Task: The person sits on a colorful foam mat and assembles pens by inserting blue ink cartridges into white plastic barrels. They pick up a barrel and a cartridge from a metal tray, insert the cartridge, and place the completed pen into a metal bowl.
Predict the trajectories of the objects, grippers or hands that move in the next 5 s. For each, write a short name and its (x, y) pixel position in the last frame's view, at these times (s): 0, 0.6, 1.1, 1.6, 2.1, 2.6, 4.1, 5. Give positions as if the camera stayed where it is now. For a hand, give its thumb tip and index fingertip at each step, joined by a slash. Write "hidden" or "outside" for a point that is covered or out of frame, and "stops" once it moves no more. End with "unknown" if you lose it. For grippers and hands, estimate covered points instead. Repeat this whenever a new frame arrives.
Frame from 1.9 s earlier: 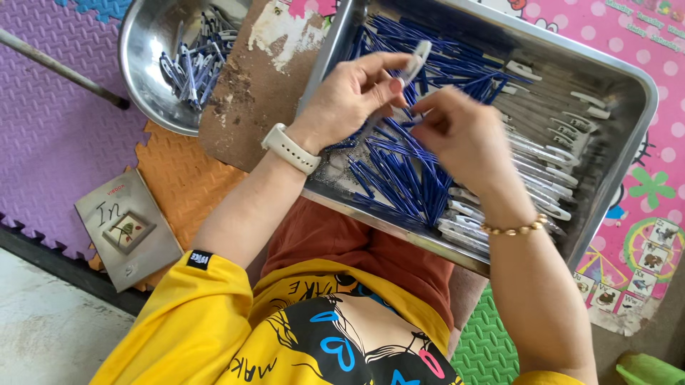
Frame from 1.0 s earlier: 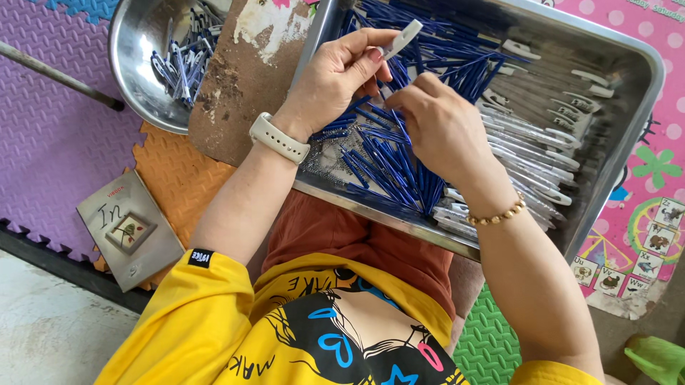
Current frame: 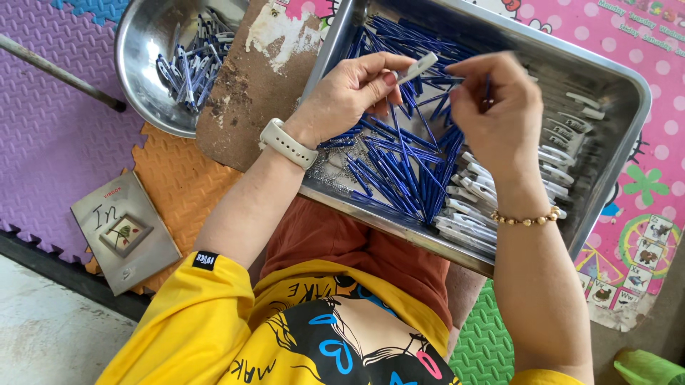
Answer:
white pen barrel: (410, 73) (418, 95) (416, 95) (418, 104) (418, 110) (416, 99) (413, 87) (406, 73)
blue ink cartridge: (487, 90) (492, 88) (482, 75) (515, 76) (496, 80) (460, 83) hidden hidden
left hand: (397, 80)/(418, 69) (402, 98)/(426, 89) (402, 98)/(426, 91) (403, 107)/(426, 102) (404, 111)/(425, 108) (405, 97)/(429, 90) (406, 103)/(423, 88) (403, 87)/(417, 76)
right hand: (460, 91)/(451, 74) (446, 75)/(469, 75) (497, 71)/(488, 37) (572, 51)/(589, 36) (552, 55)/(561, 46) (469, 71)/(464, 54) (464, 76)/(456, 72) (431, 99)/(437, 97)

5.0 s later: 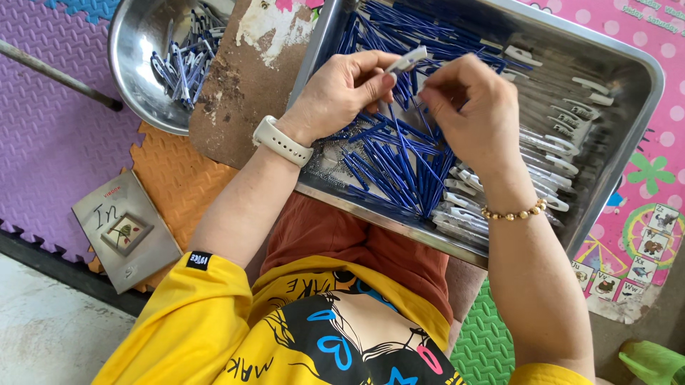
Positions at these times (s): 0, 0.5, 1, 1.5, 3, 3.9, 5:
white pen barrel: (399, 65) (393, 56) (403, 76) (406, 84) (413, 86) (413, 86) (404, 77)
short blue pen plunger: hidden hidden (481, 60) (465, 63) (444, 72) (442, 66) hidden
left hand: (396, 80)/(411, 67) (390, 70)/(403, 57) (398, 90)/(415, 76) (403, 100)/(418, 82) (401, 109)/(424, 82) (400, 94)/(419, 84) (404, 101)/(428, 69)
right hand: (426, 91)/(432, 89) (366, 144)/(372, 137) (471, 59)/(466, 48) (464, 56)/(460, 49) (449, 64)/(443, 66) (447, 64)/(442, 60) (379, 116)/(420, 39)

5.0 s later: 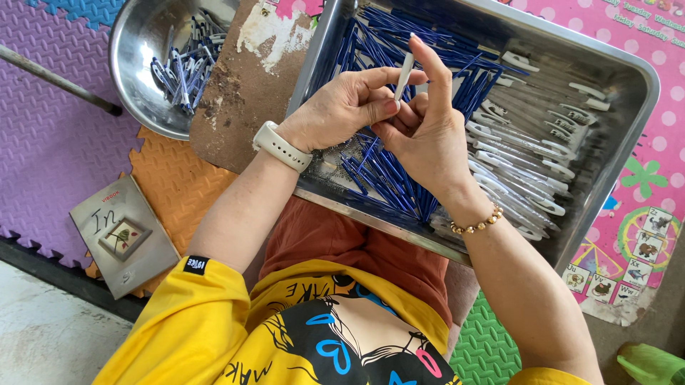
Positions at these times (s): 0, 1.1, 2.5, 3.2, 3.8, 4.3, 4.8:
white pen barrel: (402, 81) (399, 85) (172, 56) hidden hidden hidden hidden
white pen barrel: hidden hidden (483, 65) (401, 55) (385, 35) (397, 60) (399, 81)
small metal spring: hidden hidden hidden hidden hidden (430, 73) (402, 93)
left hand: (402, 105)/(426, 74) (401, 121)/(425, 80) (168, 52)/(152, 28) (385, 86)/(403, 61) (374, 59)/(388, 34) (390, 76)/(401, 64) (398, 106)/(403, 91)
right hand: (378, 120)/(418, 45) (380, 123)/(414, 51) (486, 72)/(488, 63) (425, 88)/(442, 86) (363, 137)/(370, 126) (444, 73)/(445, 72) (410, 106)/(417, 90)

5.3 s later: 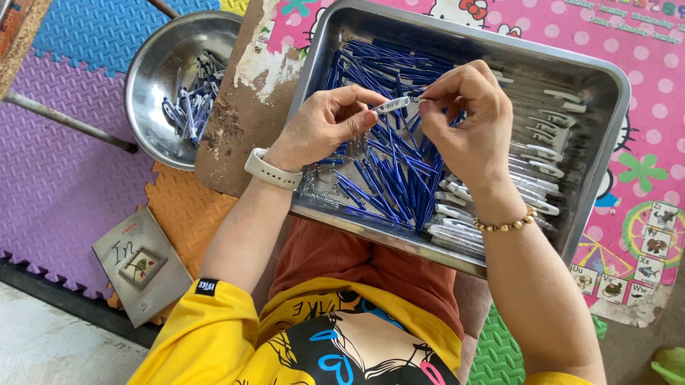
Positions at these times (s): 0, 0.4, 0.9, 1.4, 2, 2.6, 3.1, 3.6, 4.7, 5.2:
white pen barrel: (385, 108) (376, 110) (371, 91) (367, 87) (369, 90) (381, 112) (378, 106) (372, 87) (379, 106) (377, 103)
blue ink cartridge: hidden hidden hidden hidden hidden (472, 63) (416, 86) hidden (464, 70) hidden
left hand: (377, 117)/(389, 107) (381, 119)/(383, 105) (373, 105)/(373, 91) (372, 102)/(369, 80) (371, 104)/(370, 85) (381, 124)/(383, 112) (380, 121)/(380, 105) (372, 103)/(368, 85) (379, 118)/(380, 104) (380, 116)/(378, 99)
right hand: (429, 102)/(427, 106) (415, 101)/(419, 95) (416, 107)/(409, 101) (398, 155)/(389, 160) (384, 151)/(389, 145) (469, 60)/(527, 32) (431, 82)/(439, 76) (394, 130)/(384, 125) (467, 65)/(518, 39) (404, 98)/(404, 88)

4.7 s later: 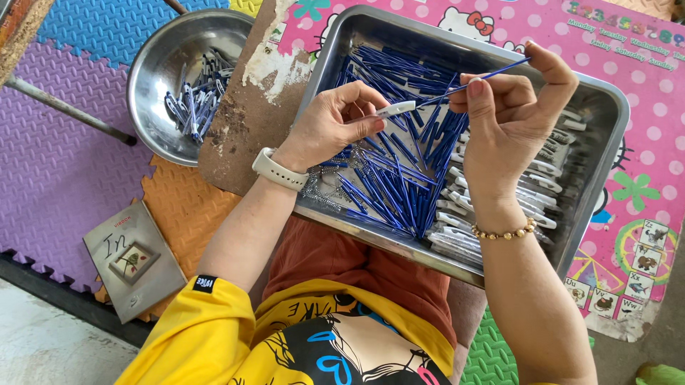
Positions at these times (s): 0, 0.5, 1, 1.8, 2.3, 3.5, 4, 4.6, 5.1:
short blue pen plunger: hidden hidden hidden (438, 102) (444, 92) (417, 101) hidden hidden hidden
right hand: (476, 78)/(526, 56) (411, 106)/(412, 96) (403, 154)/(393, 124) (434, 105)/(446, 94) (466, 84)/(475, 73) (418, 108)/(418, 98) (426, 101)/(429, 86) (369, 150)/(410, 65) (371, 149)/(406, 67)

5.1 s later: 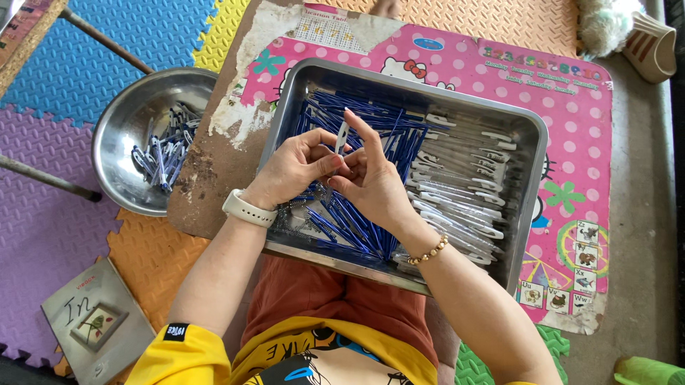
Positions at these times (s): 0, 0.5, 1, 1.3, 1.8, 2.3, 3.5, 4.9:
white pen barrel: (340, 141) (341, 144) (341, 143) (340, 143) (301, 104) (150, 136) hidden hidden
left hand: (343, 160)/(349, 147) (342, 164)/(348, 148) (343, 161)/(350, 148) (344, 161)/(350, 148) (300, 124)/(313, 116) (147, 137)/(132, 121) (336, 151)/(335, 127) (343, 160)/(341, 137)
right hand: (333, 184)/(353, 112) (333, 183)/(357, 109) (336, 181)/(350, 114) (335, 183)/(353, 111) (424, 177)/(428, 163) (419, 173)/(409, 155) (331, 214)/(339, 197) (366, 154)/(370, 129)

